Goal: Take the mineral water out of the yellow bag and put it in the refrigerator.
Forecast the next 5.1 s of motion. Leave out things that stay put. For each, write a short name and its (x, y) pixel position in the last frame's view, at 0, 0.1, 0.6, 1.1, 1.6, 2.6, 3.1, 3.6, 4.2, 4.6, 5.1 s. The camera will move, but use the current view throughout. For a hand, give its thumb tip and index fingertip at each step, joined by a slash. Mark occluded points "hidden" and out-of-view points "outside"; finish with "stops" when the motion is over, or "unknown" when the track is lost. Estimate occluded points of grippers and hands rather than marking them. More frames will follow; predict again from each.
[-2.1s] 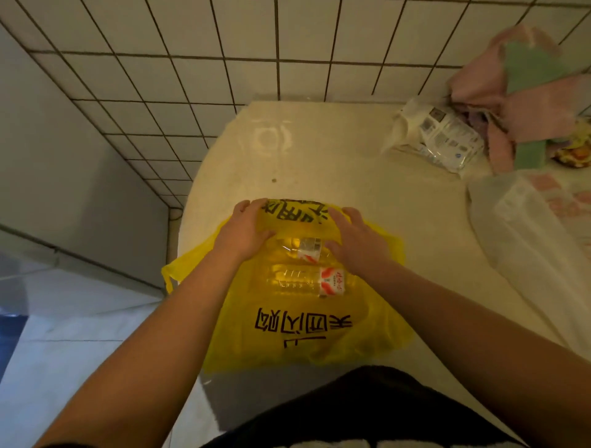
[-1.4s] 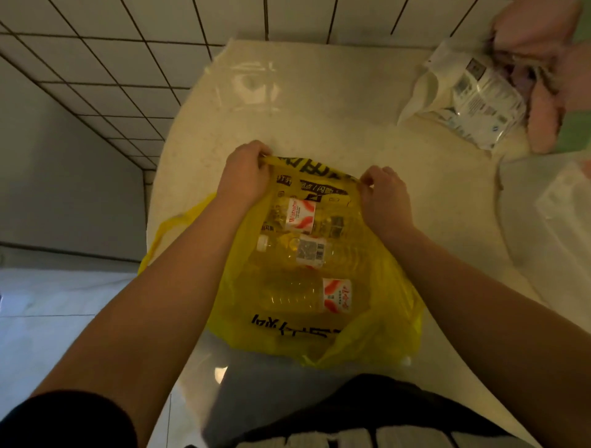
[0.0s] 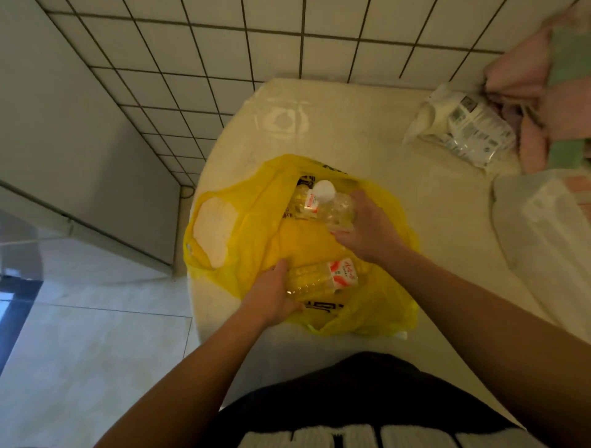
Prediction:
water bottle with red and white label: (321, 278) (324, 278) (331, 316) (378, 441) outside hidden outside outside outside outside outside
water bottle with red and white label: (336, 209) (356, 213) (469, 285) (487, 419) outside outside outside outside outside outside outside
left hand: (306, 306)/(287, 269) (314, 305)/(291, 269) (324, 316)/(325, 329) outside/(378, 432) outside unknown
right hand: (331, 231)/(344, 199) (340, 232)/(362, 200) (451, 289)/(471, 265) (522, 391)/(492, 371) outside outside outside outside outside outside outside

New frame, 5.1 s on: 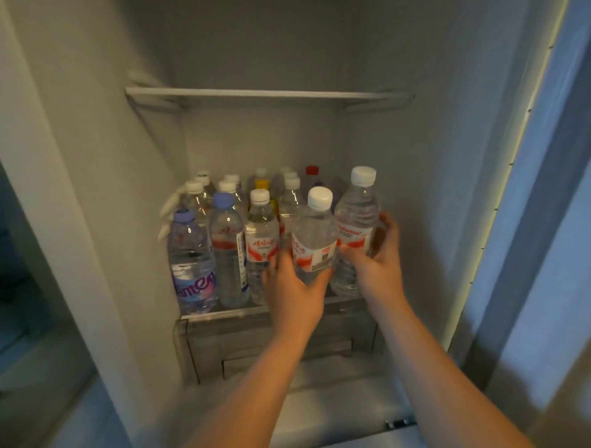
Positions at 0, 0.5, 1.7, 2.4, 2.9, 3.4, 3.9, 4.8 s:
water bottle with red and white label: (313, 248) (306, 250) (294, 246) (294, 247) (294, 247) (294, 247) hidden hidden
water bottle with red and white label: (354, 236) (339, 244) (325, 243) (326, 244) (326, 244) (326, 244) hidden hidden
left hand: (335, 266)/(298, 235) (318, 270)/(281, 241) (291, 299)/(285, 275) (280, 381)/(262, 346) outside unknown
right hand: (338, 245)/(371, 210) (323, 252)/(346, 223) (331, 278)/(327, 265) (329, 386)/(331, 337) outside unknown

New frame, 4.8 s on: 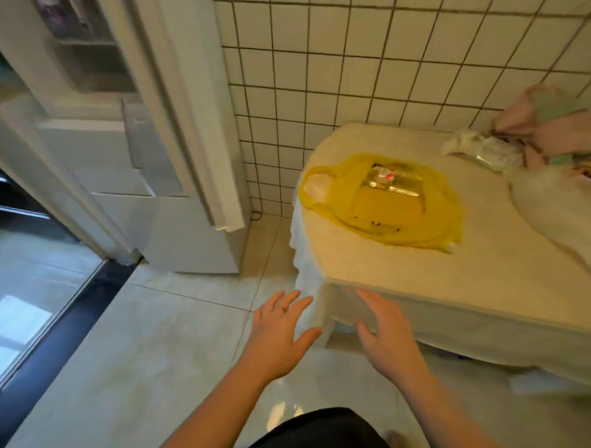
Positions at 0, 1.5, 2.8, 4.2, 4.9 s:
yellow plastic bag: (386, 203) (386, 203) (382, 214) (400, 215) (402, 221)
water bottle with red and white label: (394, 180) (394, 180) (399, 183) (406, 193) (406, 193)
left hand: (318, 325)/(309, 292) (391, 179)/(389, 168) (394, 195)/(384, 182) (456, 252)/(444, 253) (442, 263)/(444, 251)
right hand: (356, 322)/(357, 289) (427, 185)/(421, 171) (435, 211)/(433, 210) (467, 239)/(468, 248) (464, 259)/(454, 252)

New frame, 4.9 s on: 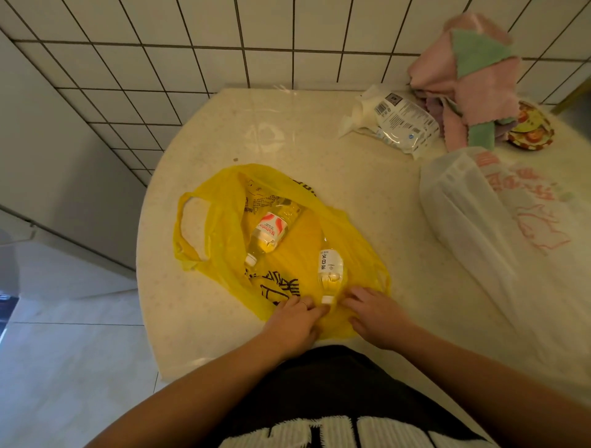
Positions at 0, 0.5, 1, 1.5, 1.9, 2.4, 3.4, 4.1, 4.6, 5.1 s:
yellow plastic bag: (284, 251) (282, 252) (270, 247) (270, 247) (270, 247) (270, 247) (270, 247) hidden hidden hidden
water bottle with red and white label: (272, 230) (272, 230) (273, 224) (275, 219) (268, 210) (243, 366) outside hidden outside hidden
small water bottle with white label: (331, 266) (325, 264) (330, 261) (336, 243) (315, 248) (308, 358) outside outside outside hidden
left hand: (319, 327)/(327, 302) (302, 310)/(307, 300) (261, 261)/(253, 227) (265, 247)/(250, 221) (285, 213)/(278, 197) (255, 347)/(245, 322) outside unknown
right hand: (347, 318)/(339, 303) (318, 278)/(328, 260) (315, 290)/(349, 251) (338, 265)/(356, 238) (322, 242)/(332, 231) (324, 338)/(339, 329) outside outside outside unknown

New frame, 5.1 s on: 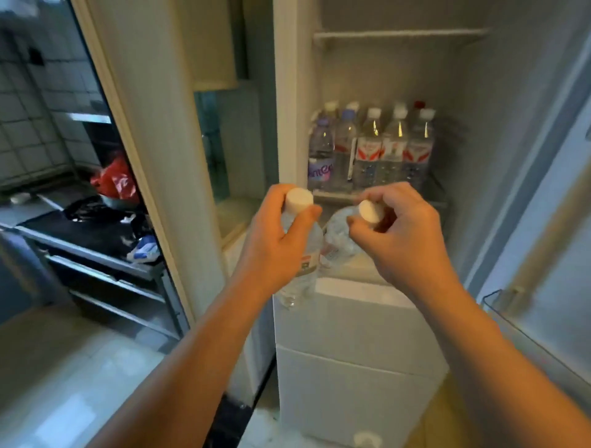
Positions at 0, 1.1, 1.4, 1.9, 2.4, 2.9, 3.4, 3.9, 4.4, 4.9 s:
water bottle with red and white label: (300, 251) outside outside (346, 16) hidden hidden hidden (333, 24) (333, 24) hidden
small water bottle with white label: (343, 235) outside outside (376, 18) (361, 28) (356, 30) (360, 27) (376, 27) stops
left hand: (316, 206)/(309, 201) outside outside (346, 27)/(348, 6) (335, 9)/(334, 8) (334, 11)/(334, 7) (339, 23)/(338, 12) (365, 85)/(358, 51) (363, 195)/(355, 166) (341, 218)/(338, 226)
right hand: (350, 221)/(353, 204) outside outside (370, 16)/outside (354, 14)/outside (357, 26)/(368, 12) (370, 20)/(376, 4) (371, 87)/(383, 51) (373, 189)/(386, 160) (392, 230)/(398, 225)

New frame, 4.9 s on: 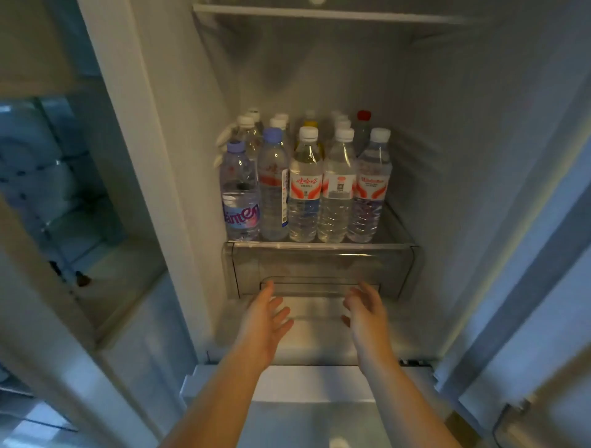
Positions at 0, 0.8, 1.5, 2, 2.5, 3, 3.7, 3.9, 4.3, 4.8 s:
clear plastic fridge drawer: (320, 272) (325, 280) (327, 319) (330, 333) (333, 328) stops
left hand: (276, 285)/(275, 289) (271, 284)/(287, 291) (257, 332)/(283, 339) (253, 356)/(273, 362) (254, 360)/(265, 361) (276, 353)/(278, 356) outside outside unknown
right hand: (347, 294)/(354, 282) (360, 289)/(350, 294) (383, 336)/(364, 339) (382, 357)/(361, 358) (372, 401)/(369, 386) (394, 391)/(391, 372) outside outside unknown

